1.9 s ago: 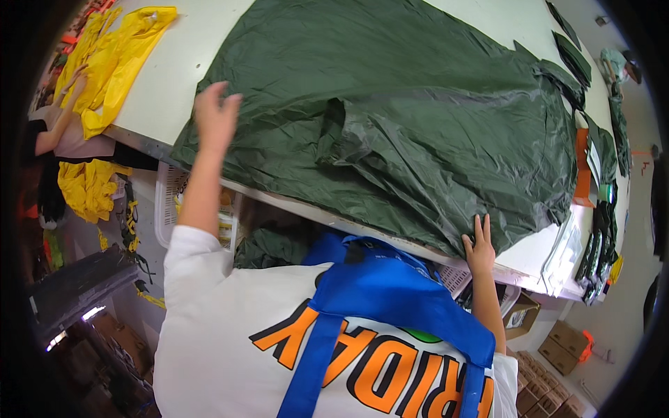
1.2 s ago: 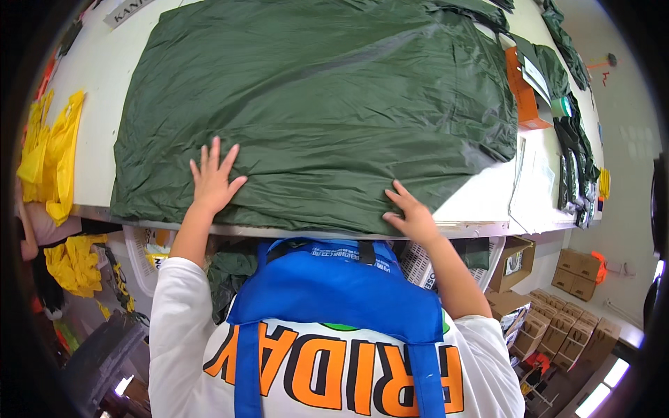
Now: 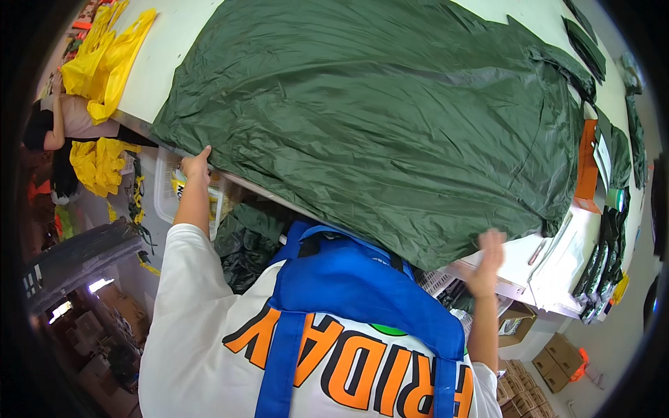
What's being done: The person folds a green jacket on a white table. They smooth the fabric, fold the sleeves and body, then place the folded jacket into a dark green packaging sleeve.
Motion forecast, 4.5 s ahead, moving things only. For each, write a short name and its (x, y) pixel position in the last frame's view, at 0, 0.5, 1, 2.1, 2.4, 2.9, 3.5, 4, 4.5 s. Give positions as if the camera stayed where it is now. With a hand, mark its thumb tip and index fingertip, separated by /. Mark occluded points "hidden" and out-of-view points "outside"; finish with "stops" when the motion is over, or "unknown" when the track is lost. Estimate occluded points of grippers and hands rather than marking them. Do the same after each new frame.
dark green jacket: (371, 125) (355, 117) (344, 85) (380, 110) (355, 115) (319, 107) (283, 100) (302, 106) (322, 101)
left hand: (209, 147)/(198, 153) (183, 142)/(188, 138) (164, 46)/(169, 50) (318, 129)/(309, 97) (272, 139)/(271, 113) (173, 147)/(174, 147) (159, 135)/(165, 128) (160, 144)/(163, 143) (205, 107)/(201, 88)
right hand: (470, 260)/(487, 234) (458, 266)/(446, 248) (538, 151)/(541, 149) (541, 247)/(546, 229) (496, 196)/(507, 177) (473, 169)/(490, 160) unknown

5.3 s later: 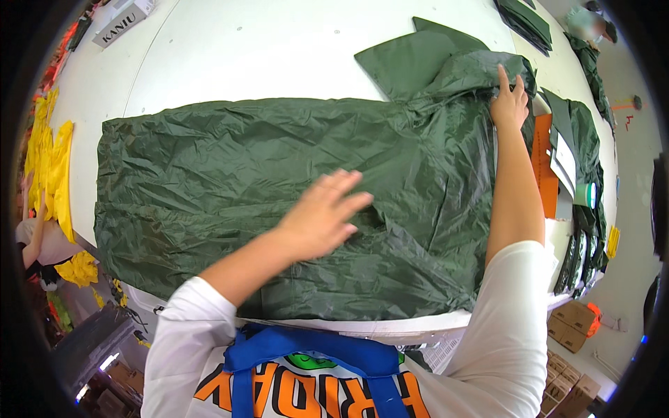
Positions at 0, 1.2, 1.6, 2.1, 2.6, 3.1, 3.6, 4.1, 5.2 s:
dark green jacket: (314, 204) (296, 209) (317, 214) (270, 207) (229, 219) (242, 212) (238, 207) (234, 206) (225, 264)
left hand: (350, 228)/(366, 196) (266, 146)/(268, 124) (392, 102)/(384, 103) (284, 120)/(275, 95) (106, 157)/(112, 157) (182, 110)/(196, 105) (161, 123)/(168, 111) (193, 145)/(189, 125) (180, 294)/(172, 279)
right hand: (502, 95)/(500, 74) (416, 235)/(418, 219) (447, 237)/(450, 224) (391, 153)/(398, 124) unknown

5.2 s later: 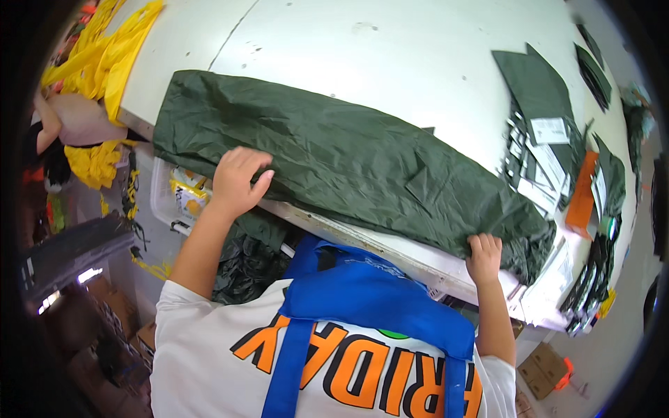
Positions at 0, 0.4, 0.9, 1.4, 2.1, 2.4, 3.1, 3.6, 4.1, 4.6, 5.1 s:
dark green jacket: (350, 162) (399, 182) (402, 182) (369, 163) (313, 152) (323, 156) (383, 195) (501, 212) (481, 207) (443, 201) (442, 206)
left hand: (274, 185)/(277, 162) (307, 186)/(313, 153) (318, 191)/(326, 158) (330, 190)/(335, 156) (203, 146)/(200, 152) (193, 157)/(191, 159) unknown
right hand: (473, 249)/(471, 240) (537, 232)/(544, 210) (543, 227)/(549, 203) (406, 136)/(419, 115) (381, 202)/(412, 175) (368, 209)/(403, 182) (364, 225)/(395, 190) (357, 204)/(359, 183) (504, 286)/(508, 284) (533, 271)/(525, 266) (523, 263)/(521, 258)

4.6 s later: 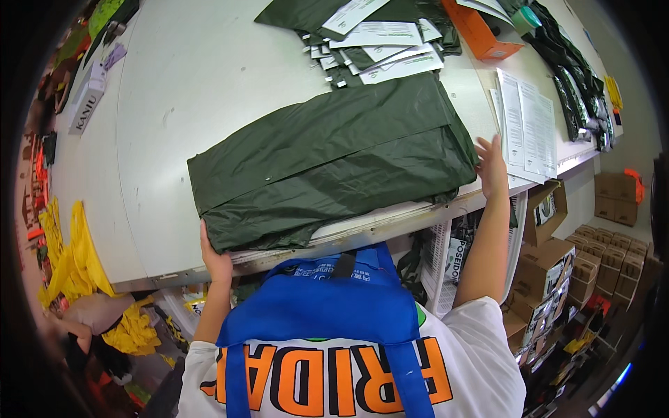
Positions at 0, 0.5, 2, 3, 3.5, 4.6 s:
dark green jacket: (334, 162) (311, 173) (305, 180) (334, 188) (371, 186) (337, 192)
left hand: (222, 243)/(204, 218) (224, 239)/(205, 223) (206, 255)/(199, 227) (316, 140)/(313, 112) (418, 135)/(419, 117) (397, 132)/(404, 104)
right hand: (486, 139)/(480, 141) (459, 144)/(458, 140) (463, 157)/(467, 142) (439, 230)/(431, 226) (439, 225)/(438, 213) (402, 165)/(419, 147)

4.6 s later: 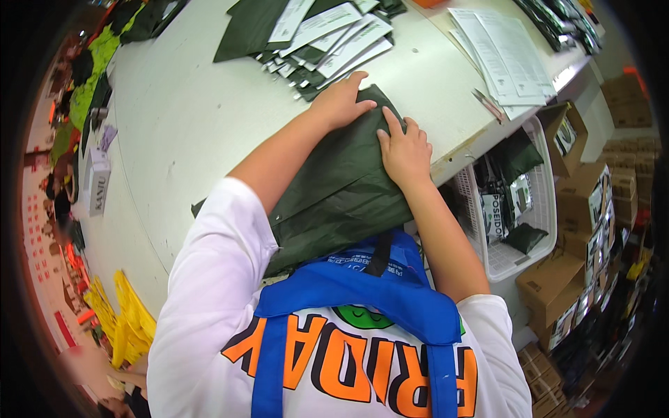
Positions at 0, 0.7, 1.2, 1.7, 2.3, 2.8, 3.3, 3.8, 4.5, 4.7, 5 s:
dark green jacket: (334, 183) (298, 202) (287, 204) (353, 160) (354, 160) (341, 152) (339, 155) (353, 163) (314, 180) (319, 178) (329, 192)
left hand: (370, 107)/(366, 79) (226, 221)/(208, 214) (203, 227)/(210, 202) (342, 218)/(304, 185) (336, 228)/(342, 233) (310, 204)/(318, 198) (313, 184)/(313, 182) (322, 188)/(324, 179) (316, 189)/(317, 181) (320, 190)/(324, 184) (272, 210)/(287, 203)
right hand: (386, 135)/(397, 113) (391, 128)/(400, 101) (301, 177)/(303, 161) (357, 169)/(331, 165) (410, 147)/(425, 125) (390, 172)/(417, 153) (364, 113)/(379, 72) (384, 134)/(387, 127) (347, 233)/(334, 175) (353, 216)/(338, 166) (366, 200)/(347, 164)

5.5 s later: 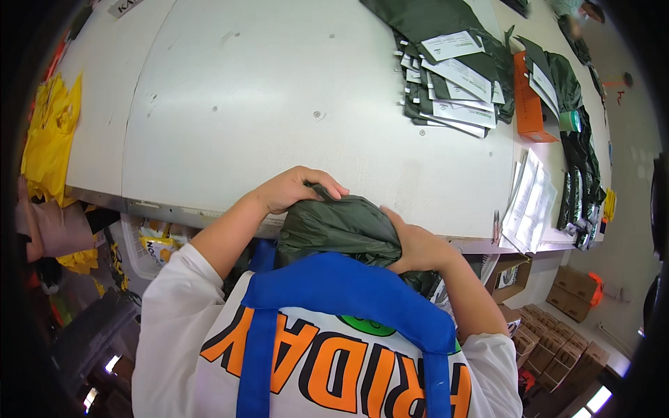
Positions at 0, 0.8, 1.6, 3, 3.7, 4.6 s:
dark green jacket: (343, 232) (418, 208) (461, 203) (414, 198) (404, 190) (443, 200)
dark green packaging sleeve with white label: (429, 23) (423, 22) (351, 114) (339, 132) (339, 132) (358, 138)
left hand: (321, 201)/(339, 195) (410, 69)/(412, 60) (297, 181)/(306, 169) (346, 223)/(333, 207) (332, 190)/(345, 210) (353, 177)/(366, 161)
right hand: (387, 272)/(387, 215) (422, 249)/(429, 232) (452, 244)/(458, 220) (405, 235)/(404, 203) (398, 225)/(398, 195) (446, 227)/(451, 205)

